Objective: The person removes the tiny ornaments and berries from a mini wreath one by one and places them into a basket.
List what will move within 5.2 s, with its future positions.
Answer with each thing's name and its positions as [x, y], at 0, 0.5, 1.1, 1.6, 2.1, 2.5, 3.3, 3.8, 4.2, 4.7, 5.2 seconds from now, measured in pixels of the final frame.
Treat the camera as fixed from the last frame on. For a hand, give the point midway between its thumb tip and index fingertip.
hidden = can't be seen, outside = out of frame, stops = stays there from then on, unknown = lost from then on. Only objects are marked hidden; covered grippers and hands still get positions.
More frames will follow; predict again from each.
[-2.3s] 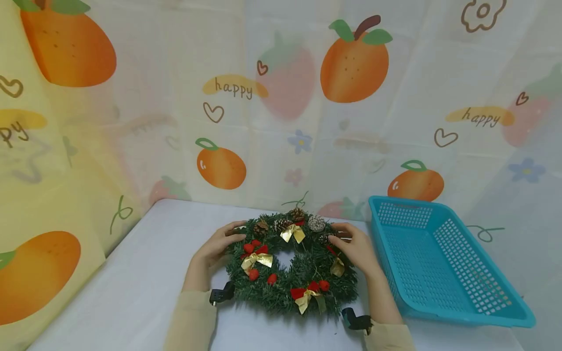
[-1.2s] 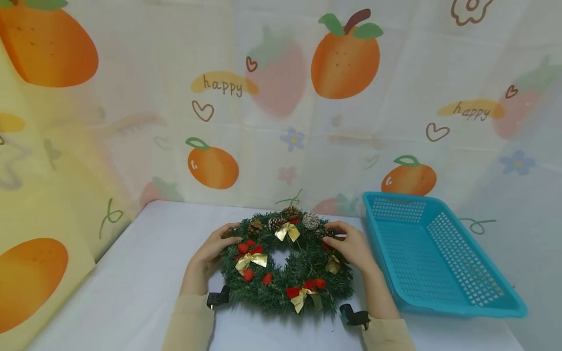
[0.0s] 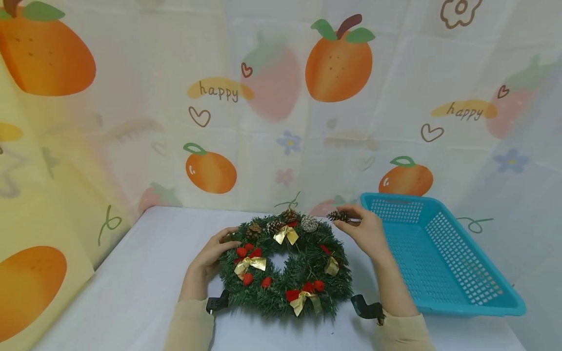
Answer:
small dark pine cone: [338, 216] [361, 199] [384, 192] [401, 194] [402, 197] [399, 202] [393, 221] [389, 227] [389, 230] [389, 233] [386, 250]
right hand: [331, 215] [354, 198] [376, 189] [392, 191] [396, 195] [393, 201] [384, 219] [382, 226] stops

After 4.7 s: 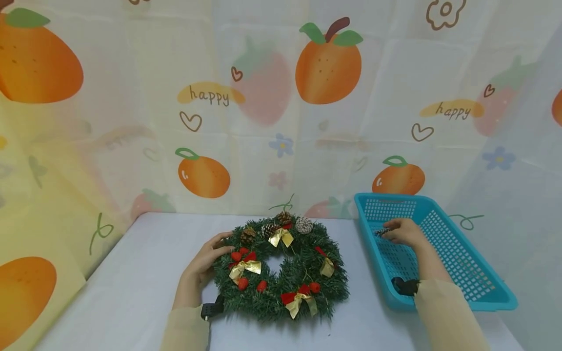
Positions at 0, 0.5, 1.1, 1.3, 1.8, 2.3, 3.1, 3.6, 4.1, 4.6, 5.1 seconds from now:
small dark pine cone: [383, 232] [380, 249] stops
right hand: [377, 231] [378, 229] [377, 215] [376, 207] [365, 195] [348, 196] [322, 207] [307, 215] [301, 218] stops

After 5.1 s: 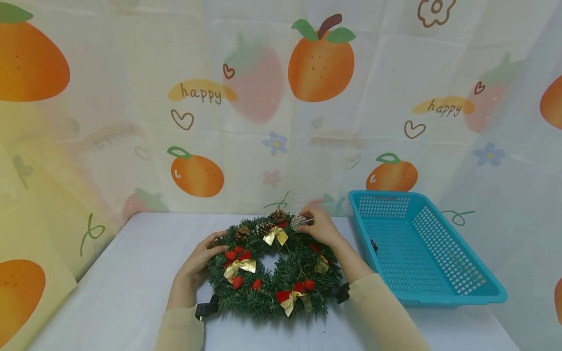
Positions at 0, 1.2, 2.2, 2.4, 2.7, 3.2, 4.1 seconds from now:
white frosted pine cone: [299, 222] [302, 219] [309, 210] [311, 208] [313, 205] [321, 201] [349, 191]
right hand: [293, 220] [298, 217] [304, 207] [306, 205] [309, 202] [316, 198] [344, 188]

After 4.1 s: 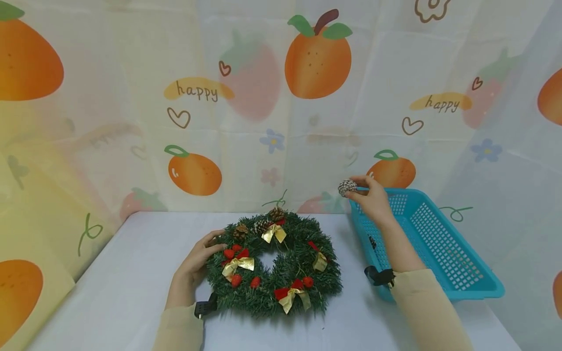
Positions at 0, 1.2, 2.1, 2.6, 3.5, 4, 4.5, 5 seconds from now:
white frosted pine cone: [347, 188] [381, 189] [377, 213] [374, 222] [363, 218] stops
right hand: [342, 185] [376, 187] [371, 210] [369, 219] [367, 218] [368, 211] [371, 201] [361, 191]

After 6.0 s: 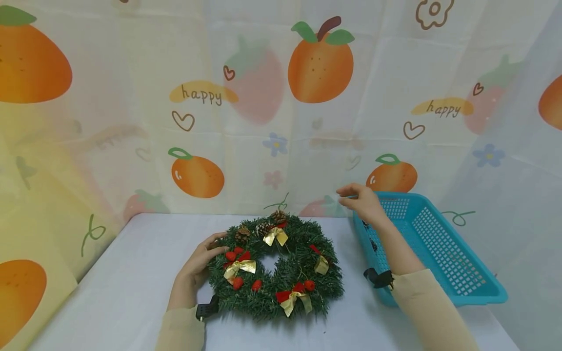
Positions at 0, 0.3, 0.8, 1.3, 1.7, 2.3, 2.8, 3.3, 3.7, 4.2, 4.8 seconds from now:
right hand: [333, 195] [323, 198] [307, 199] [294, 198] [286, 200] [279, 204] [276, 209] [275, 214] [275, 215] [275, 214] [277, 209]

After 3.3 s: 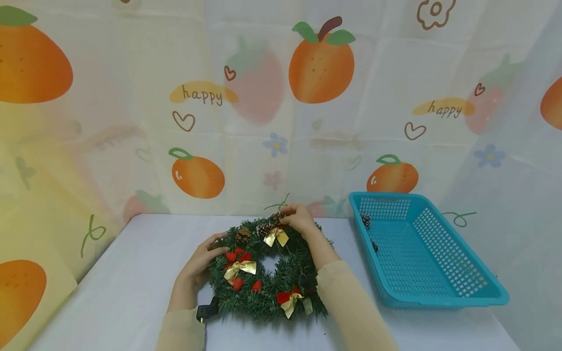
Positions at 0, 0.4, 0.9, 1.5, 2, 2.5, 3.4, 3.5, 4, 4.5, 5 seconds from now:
golden brown pine cone: [279, 216] [279, 217] [279, 217] [282, 213] [286, 208] [292, 200] [311, 192] [314, 191] [336, 190] [361, 192] [379, 199]
right hand: [276, 214] [275, 215] [275, 215] [277, 210] [283, 205] [288, 196] [308, 189] [311, 188] [333, 188] [357, 189] [374, 196]

